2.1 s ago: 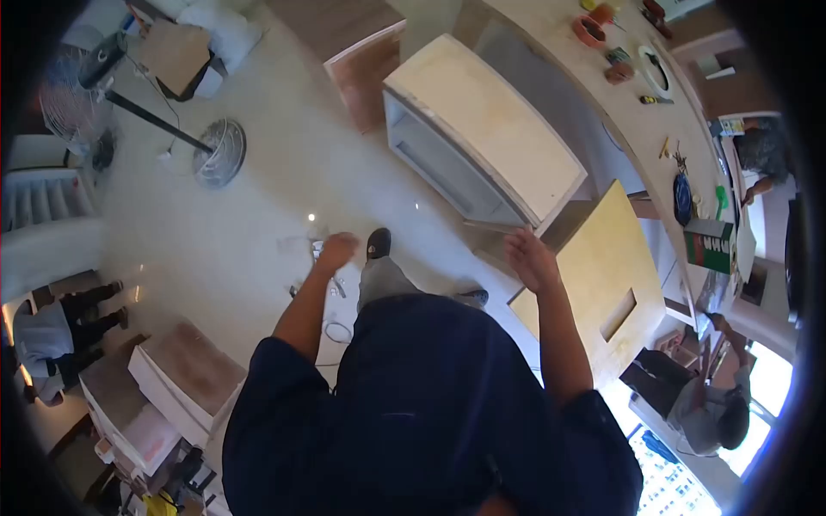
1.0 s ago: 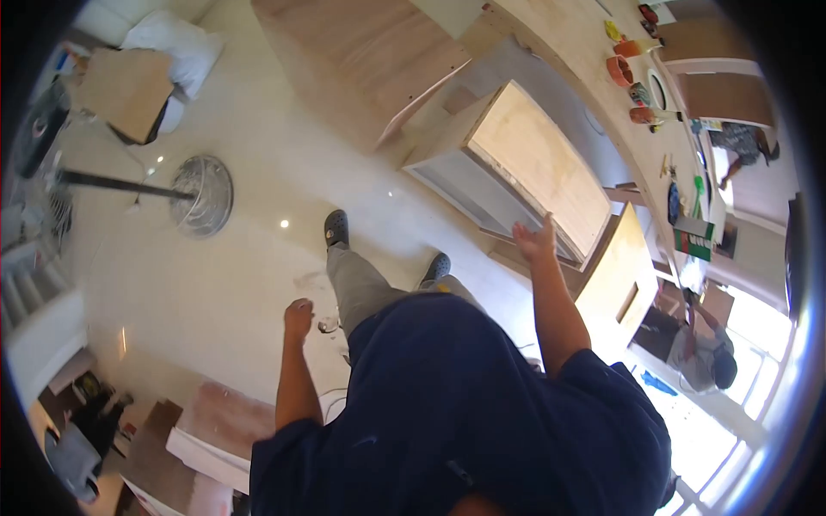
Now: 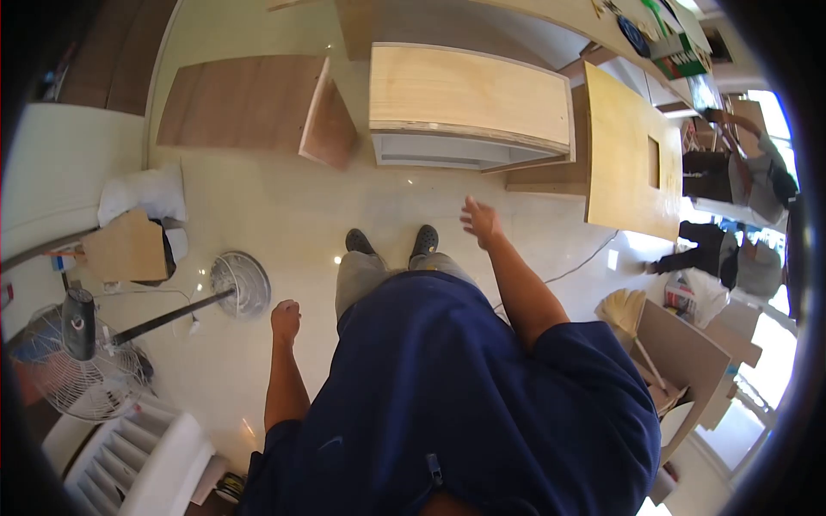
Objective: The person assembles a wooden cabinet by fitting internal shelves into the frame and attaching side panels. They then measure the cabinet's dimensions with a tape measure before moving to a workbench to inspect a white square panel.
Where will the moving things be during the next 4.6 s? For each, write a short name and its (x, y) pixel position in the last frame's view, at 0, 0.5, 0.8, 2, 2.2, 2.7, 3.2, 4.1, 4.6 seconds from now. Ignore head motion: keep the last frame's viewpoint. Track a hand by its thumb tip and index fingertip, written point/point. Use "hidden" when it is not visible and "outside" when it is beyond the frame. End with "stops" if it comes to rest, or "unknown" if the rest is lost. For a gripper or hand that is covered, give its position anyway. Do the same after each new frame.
wooden cabinet with white interior and shelf: (467, 110) (467, 110) (467, 110) (449, 173) (451, 180) (448, 200) (444, 194) (432, 188) (431, 194)
left hand: (296, 306)/(297, 301) (339, 236)/(334, 226) (309, 220)/(306, 216) (384, 188)/(393, 168) (435, 207)/(453, 172) (448, 200)/(465, 177) (441, 182)/(463, 157) (433, 128)/(440, 112) (427, 123)/(435, 110)
right hand: (468, 197)/(463, 203) (518, 195)/(508, 199) (526, 165)/(492, 162) (480, 151)/(472, 158) (485, 164)/(476, 170) (490, 182)/(482, 202) (459, 240)/(457, 245) (436, 281)/(435, 277) (438, 277)/(436, 272)

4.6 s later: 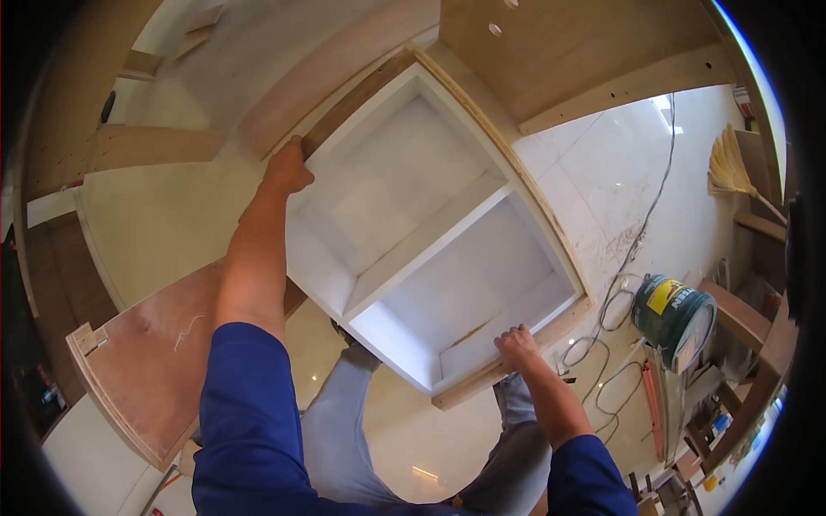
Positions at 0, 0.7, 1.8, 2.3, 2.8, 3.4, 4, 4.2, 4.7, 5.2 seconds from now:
wooden cabinet with white interior and shelf: (426, 232) (412, 240) (284, 451) (170, 416) (121, 199) (141, 188) (150, 175) stops
brown wood-grain cabinet box: (155, 368) (155, 368) (155, 368) (155, 368) (155, 368) (155, 368) (155, 368) (151, 376) (136, 380) (149, 370)
left hand: (301, 173)/(297, 140) (342, 262)/(316, 237) outside/(200, 509) (109, 475)/(98, 435) (154, 479)/(153, 448) (127, 449)/(141, 424) (116, 438)/(120, 445) (109, 419)/(119, 421) (107, 426)/(124, 423) (123, 434)/(134, 426)
right hand: (511, 359)/(504, 351) (500, 371)/(496, 347) (255, 501)/(376, 448) (47, 391)/(45, 361) (18, 234)/(39, 194) unknown

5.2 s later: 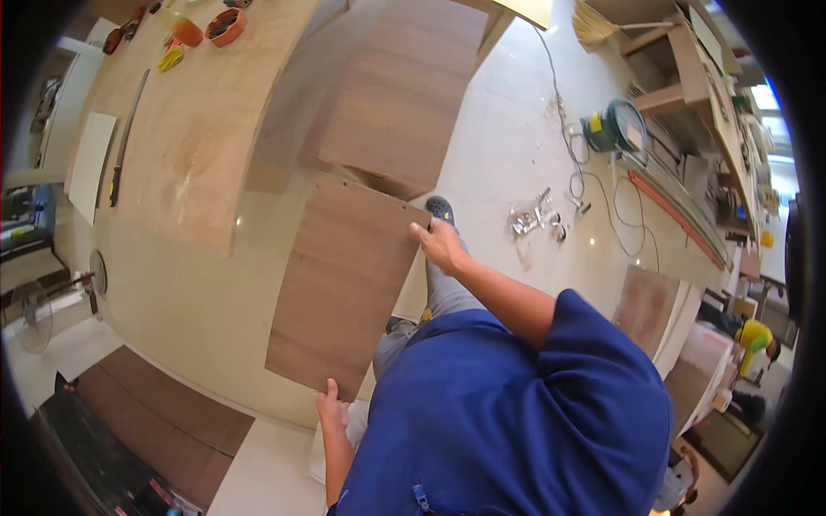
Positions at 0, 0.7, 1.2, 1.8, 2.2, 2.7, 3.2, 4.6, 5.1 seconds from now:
brown wood-grain cabinet box: (346, 284) (353, 274) (363, 272) (345, 276) (336, 276) (335, 270) (369, 281) (353, 269) (352, 274)
left hand: (330, 380)/(333, 376) (354, 375)/(357, 398) (290, 362)/(284, 350) (285, 352)/(277, 331) (288, 342)/(283, 325) (289, 342)/(283, 325) (284, 208)/(296, 203) (304, 178)/(317, 162) (311, 178)/(318, 159)
right hand: (411, 228)/(415, 228) (424, 201)/(431, 197) (431, 179)/(429, 195) (343, 171)/(359, 149) (293, 143)/(317, 132) (305, 149)/(328, 141) (304, 154)/(323, 127) (318, 159)/(329, 141) (321, 154)/(332, 141)

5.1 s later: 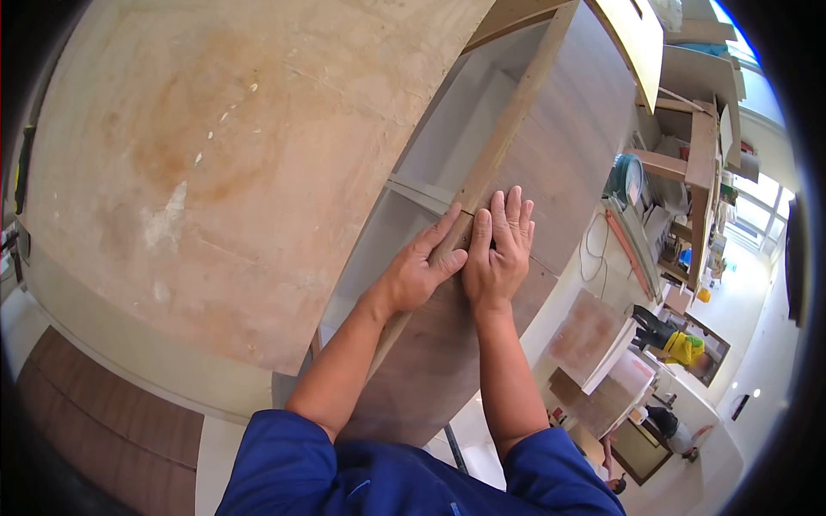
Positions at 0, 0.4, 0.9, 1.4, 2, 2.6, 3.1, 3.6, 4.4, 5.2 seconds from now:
brown wood-grain cabinet box: (426, 342) (422, 345) (425, 329) (430, 320) (438, 316) (425, 330) (401, 353) (427, 360) (443, 392) (428, 339)
left hand: (467, 256)/(456, 207) (463, 256)/(455, 206) (412, 221)/(390, 185) (438, 215)/(443, 186) (441, 218)/(442, 185) (434, 224)/(429, 188) (358, 421)/(340, 389) (364, 423)/(344, 390) (340, 428)/(340, 399) (523, 155)/(462, 133)
right hand: (484, 215)/(497, 195) (484, 218)/(496, 197) (485, 218)/(497, 198) (482, 218)/(495, 195) (481, 237)/(517, 199) (483, 233)/(518, 198) (489, 241)/(529, 211) (455, 298)/(506, 267) (431, 370)/(478, 351) (440, 438)/(432, 425)

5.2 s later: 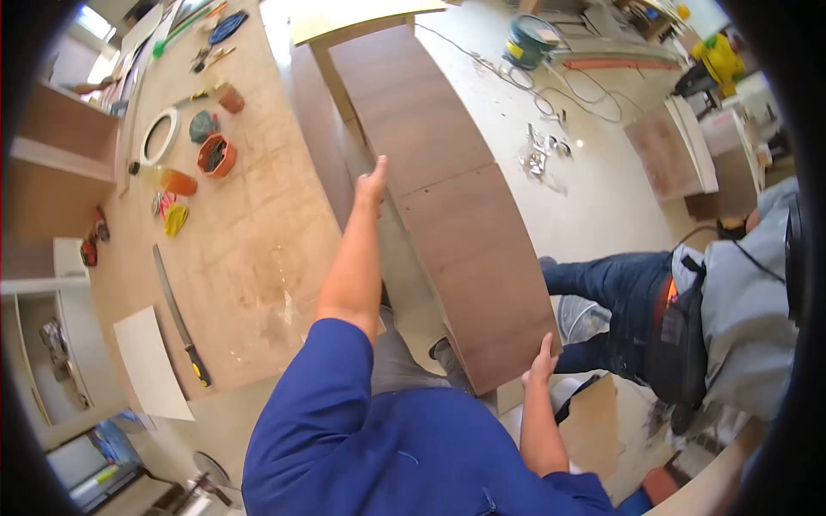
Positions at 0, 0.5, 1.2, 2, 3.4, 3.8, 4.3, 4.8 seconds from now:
wooden cabinet with white interior and shelf: (410, 110) (408, 110) (385, 99) (369, 95) stops
brown wood-grain cabinet box: (478, 277) (473, 276) (458, 254) (455, 252) (416, 260) stops
left hand: (386, 159)/(370, 179) (395, 161)/(395, 169) (376, 148)/(375, 157) (372, 160)/(370, 175) (392, 193)/(371, 181) (278, 273)/(289, 285) (197, 162)/(201, 165) (201, 113)/(189, 118)
right hand: (551, 332)/(548, 330) (547, 335)/(545, 336) (539, 317)/(540, 321) (529, 322)/(554, 331) (465, 287)/(502, 276) (379, 268)/(375, 278) (323, 315)/(328, 320) (364, 314)/(365, 315)

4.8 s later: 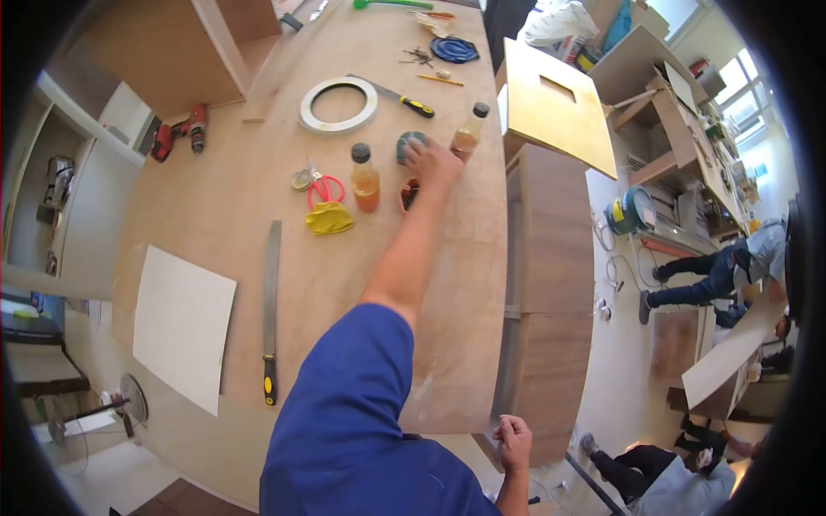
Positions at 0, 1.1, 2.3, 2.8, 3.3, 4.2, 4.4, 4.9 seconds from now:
left hand: (447, 151)/(423, 139) (239, 462)/(239, 463) unknown
right hand: (504, 420)/(500, 419) (214, 409)/(221, 409) unknown

